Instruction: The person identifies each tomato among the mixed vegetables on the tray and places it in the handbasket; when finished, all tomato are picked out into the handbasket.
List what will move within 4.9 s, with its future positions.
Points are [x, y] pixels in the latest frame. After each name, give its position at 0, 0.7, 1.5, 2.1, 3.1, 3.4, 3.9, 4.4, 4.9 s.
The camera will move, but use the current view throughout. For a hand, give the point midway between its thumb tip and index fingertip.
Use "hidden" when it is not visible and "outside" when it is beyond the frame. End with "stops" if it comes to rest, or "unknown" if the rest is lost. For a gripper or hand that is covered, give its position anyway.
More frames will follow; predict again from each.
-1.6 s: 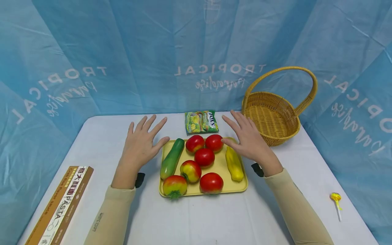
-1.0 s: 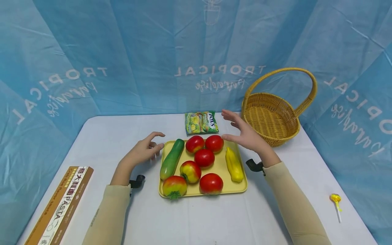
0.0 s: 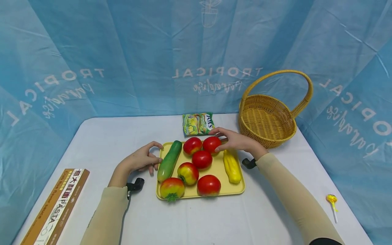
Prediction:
red tomato: [212, 145] [212, 145] [212, 143] [224, 126] [258, 116] [258, 119] [257, 120] [256, 126] [256, 126]
right hand: [208, 141] [207, 143] [208, 141] [222, 123] [256, 114] [255, 116] [254, 117] [256, 114] [239, 108]

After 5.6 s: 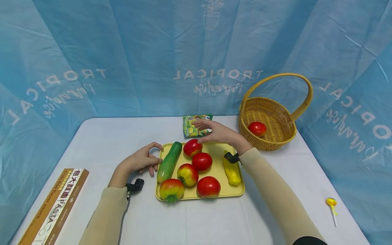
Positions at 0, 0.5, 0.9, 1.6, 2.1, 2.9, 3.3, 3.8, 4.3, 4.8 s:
red tomato: [192, 148] [192, 148] [192, 148] [192, 148] [198, 140] [236, 124] [258, 117] [270, 117] [271, 119] [271, 122]
right hand: [191, 132] [187, 143] [186, 145] [187, 145] [193, 138] [234, 121] [256, 114] [267, 114] stops

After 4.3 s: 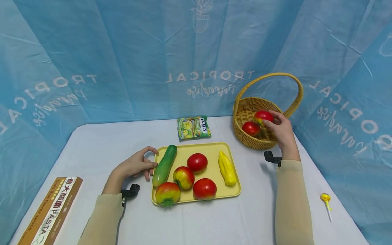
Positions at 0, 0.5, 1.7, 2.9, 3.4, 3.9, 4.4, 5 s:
right hand: [262, 115] [261, 114] [232, 115] [193, 151] [190, 156] stops

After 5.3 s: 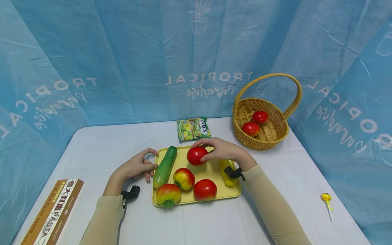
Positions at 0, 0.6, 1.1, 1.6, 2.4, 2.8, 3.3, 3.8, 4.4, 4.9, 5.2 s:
red tomato: [197, 156] [216, 137] [239, 126] [257, 121] [265, 121] [268, 127] stops
right hand: [192, 153] [212, 134] [236, 123] [254, 117] [261, 116] [262, 117] [260, 113] [240, 113] [187, 141] [175, 165] [175, 169]

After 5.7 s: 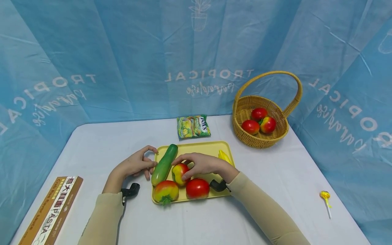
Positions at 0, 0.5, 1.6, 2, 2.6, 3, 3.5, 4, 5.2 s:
red and yellow tomato: [181, 174] [182, 169] [205, 134] [225, 121] [253, 114] [258, 117] [258, 117] [246, 120] [246, 120]
right hand: [173, 171] [176, 166] [203, 131] [224, 119] [252, 114] [256, 115] [255, 115] [255, 114] [220, 124]

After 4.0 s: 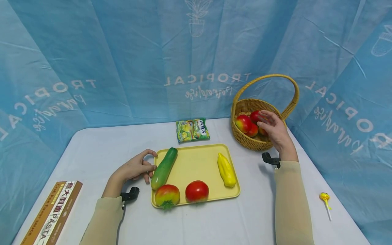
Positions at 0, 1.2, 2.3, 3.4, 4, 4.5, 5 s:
red tomato: [197, 191] [197, 191] [197, 191] [202, 171] [213, 146] [236, 126] [256, 117]
right hand: [254, 117] [219, 126] [190, 184] [196, 168] [210, 142] [233, 122] [254, 113]

